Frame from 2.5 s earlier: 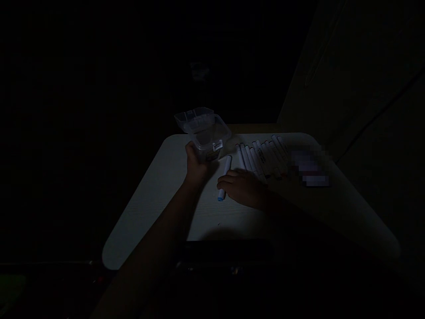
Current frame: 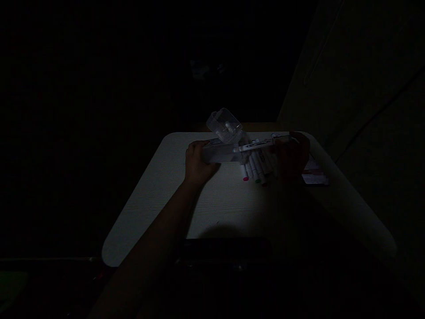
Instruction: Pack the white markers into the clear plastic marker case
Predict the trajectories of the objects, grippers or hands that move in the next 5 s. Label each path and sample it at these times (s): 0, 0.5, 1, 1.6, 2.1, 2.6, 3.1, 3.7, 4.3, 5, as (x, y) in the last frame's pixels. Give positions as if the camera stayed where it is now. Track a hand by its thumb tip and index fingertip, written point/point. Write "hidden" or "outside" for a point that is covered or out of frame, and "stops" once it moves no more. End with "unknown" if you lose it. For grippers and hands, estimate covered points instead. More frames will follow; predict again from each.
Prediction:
white marker with blue end: (262, 144) (248, 146) (244, 148) (242, 149) (239, 149) (236, 149) (230, 149) stops
right hand: (275, 140)/(287, 134) (266, 145)/(270, 139) (263, 146)/(264, 142) (260, 148)/(261, 142) (261, 149)/(259, 142) (260, 148)/(257, 143) (261, 152)/(255, 148) (257, 164)/(257, 162) (255, 166)/(258, 166) (254, 169)/(255, 161)

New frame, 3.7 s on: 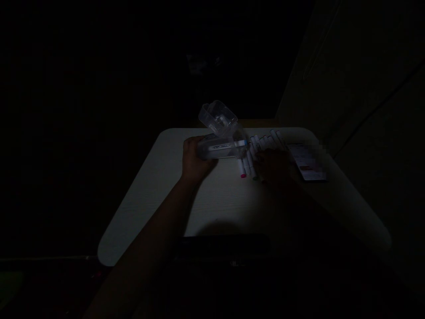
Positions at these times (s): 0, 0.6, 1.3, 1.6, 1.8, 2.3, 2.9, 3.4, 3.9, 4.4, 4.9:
white marker with blue end: (227, 145) (227, 145) (227, 144) (228, 144) (227, 145) (226, 145) (220, 141) (219, 141) (223, 143) hidden hidden
white marker with orange-red end: hidden (256, 160) (256, 160) (257, 155) (258, 146) (266, 136) (265, 138) (262, 139) (251, 144) (244, 144) (237, 146)
right hand: (255, 160)/(255, 159) (254, 162)/(256, 162) (252, 165)/(253, 157) (257, 160)/(255, 153) (260, 155)/(260, 146) (270, 144)/(269, 140) (279, 135)/(281, 132) (277, 134)/(281, 130) (268, 138)/(270, 132) (264, 138)/(264, 135) (258, 148)/(256, 140)

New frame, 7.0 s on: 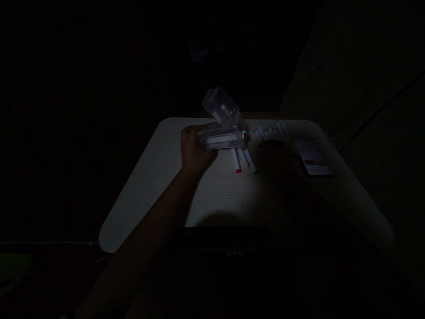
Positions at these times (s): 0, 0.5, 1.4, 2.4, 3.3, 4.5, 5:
white marker with purple end: (262, 148) (258, 148) (256, 152) (267, 140) (284, 131) (258, 138) (258, 138)
right hand: (261, 153)/(258, 148) (257, 155)/(260, 152) (259, 154)/(261, 150) (271, 140)/(272, 131) (295, 128)/(313, 108) (275, 127)/(278, 119) (272, 130)/(277, 123)

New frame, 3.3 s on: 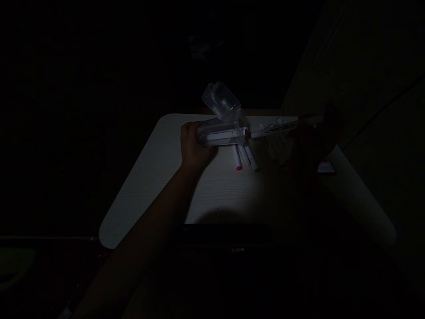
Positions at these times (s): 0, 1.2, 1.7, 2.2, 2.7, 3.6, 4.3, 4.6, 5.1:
white marker with purple end: (287, 127) (260, 134) (259, 134) (249, 137) (242, 138) (239, 139) (237, 138) (237, 138) (233, 139)
right hand: (298, 124)/(316, 104) (277, 123)/(280, 116) (274, 126)/(280, 120) (261, 135)/(266, 131) (259, 138)/(260, 133) (260, 137)/(258, 131) (259, 139)/(256, 131) (259, 139)/(256, 130) (257, 143)/(250, 132)

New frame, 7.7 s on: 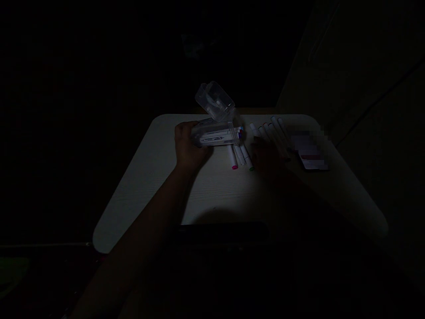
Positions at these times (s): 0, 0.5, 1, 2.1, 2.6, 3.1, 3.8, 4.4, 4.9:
white marker with yellow end: (259, 141) (254, 144) (257, 141) (261, 133) (271, 122) (251, 137) (246, 140) stops
right hand: (253, 154)/(249, 148) (257, 155)/(249, 145) (260, 148)/(254, 139) (268, 136)/(263, 131) (291, 118)/(299, 114) (266, 129)/(269, 124) (259, 131)/(262, 130) (252, 135)/(261, 126) (258, 133)/(265, 124)

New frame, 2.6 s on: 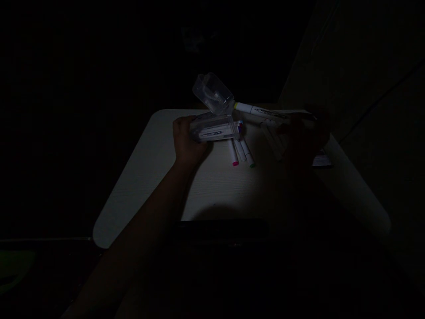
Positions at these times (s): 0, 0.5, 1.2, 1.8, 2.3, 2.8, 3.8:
white marker with yellow end: (274, 116) (252, 132) (247, 134) (244, 135) (244, 133) (242, 133) (236, 134)
right hand: (295, 112)/(303, 108) (268, 124)/(271, 119) (261, 126)/(263, 124) (254, 130)/(263, 121) (260, 127)/(267, 119) (256, 129)/(264, 118) (256, 130)/(261, 122)

